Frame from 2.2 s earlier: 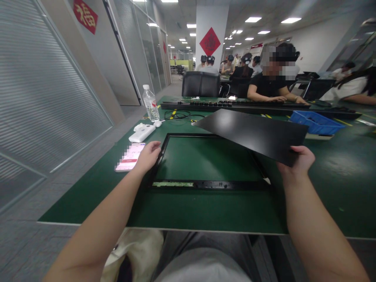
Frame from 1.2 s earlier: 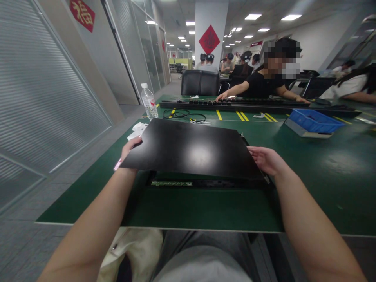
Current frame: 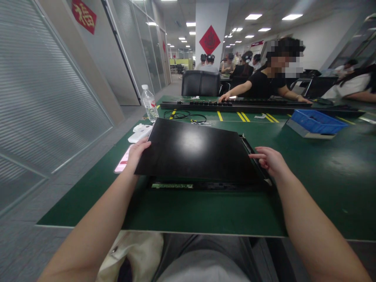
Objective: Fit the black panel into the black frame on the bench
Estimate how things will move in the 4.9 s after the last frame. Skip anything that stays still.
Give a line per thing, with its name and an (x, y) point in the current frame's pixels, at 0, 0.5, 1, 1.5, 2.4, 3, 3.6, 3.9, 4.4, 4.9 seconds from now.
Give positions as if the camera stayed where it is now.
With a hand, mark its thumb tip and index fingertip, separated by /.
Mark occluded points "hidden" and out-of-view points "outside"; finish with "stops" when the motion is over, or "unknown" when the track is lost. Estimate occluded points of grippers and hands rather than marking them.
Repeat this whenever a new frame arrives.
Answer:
black flat panel: (196, 150) (199, 152) (201, 152) (201, 153) (204, 154) stops
left hand: (152, 143)/(152, 138) (156, 144)/(156, 140) (161, 145)/(160, 142) (160, 145)/(159, 142) (164, 149)/(165, 145) (164, 149)/(165, 145) (165, 147)/(164, 144) (163, 147)/(162, 145) (166, 147)/(163, 145) (166, 147)/(162, 146)
right hand: (256, 151)/(256, 149) (256, 151)/(258, 150) (257, 151)/(260, 150) (256, 151)/(259, 151) (259, 153)/(260, 152) (258, 155)/(257, 154) (256, 155)/(256, 156) stops

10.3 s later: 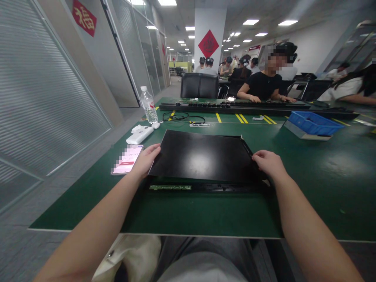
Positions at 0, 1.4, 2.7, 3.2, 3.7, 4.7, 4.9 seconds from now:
left hand: (163, 148)/(164, 145) (163, 149)/(165, 145) (164, 150)/(164, 146) (162, 150)/(164, 145) (162, 149)/(162, 147) (162, 156)/(163, 154) (162, 157)/(163, 155)

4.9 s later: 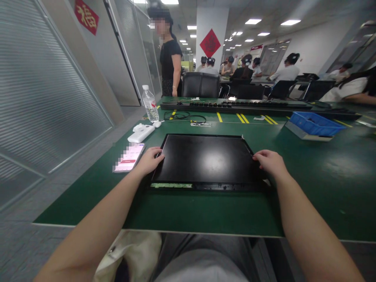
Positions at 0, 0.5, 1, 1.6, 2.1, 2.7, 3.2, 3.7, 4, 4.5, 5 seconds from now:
left hand: (163, 155)/(165, 153) (164, 155)/(164, 153) (164, 155)/(164, 153) (164, 155)/(164, 154) (164, 156)/(166, 153) (166, 159)/(167, 152) (173, 181)/(181, 168) (175, 182)/(182, 171) (175, 182)/(182, 172) stops
right hand: (256, 157)/(254, 159) (256, 157)/(254, 158) (255, 157)/(253, 158) (255, 158)/(254, 159) (256, 157)/(254, 159) (255, 157)/(253, 158) (255, 156)/(253, 158) (255, 156)/(253, 158) (255, 157)/(253, 158) (253, 155)/(251, 156) (241, 163)/(235, 157)

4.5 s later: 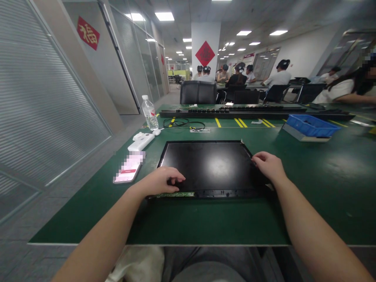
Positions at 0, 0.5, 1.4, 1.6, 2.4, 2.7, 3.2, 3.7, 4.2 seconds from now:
left hand: (178, 190)/(184, 183) (177, 190)/(184, 183) (177, 189)/(185, 183) (178, 180)/(181, 176) (160, 164)/(160, 163) (161, 164)/(164, 163) (162, 159)/(160, 155) (168, 157)/(162, 153) (166, 160)/(165, 153)
right hand: (254, 159)/(252, 160) (243, 167)/(236, 162) (242, 168)/(236, 163) (246, 166)/(238, 161) (255, 162)/(255, 158) stops

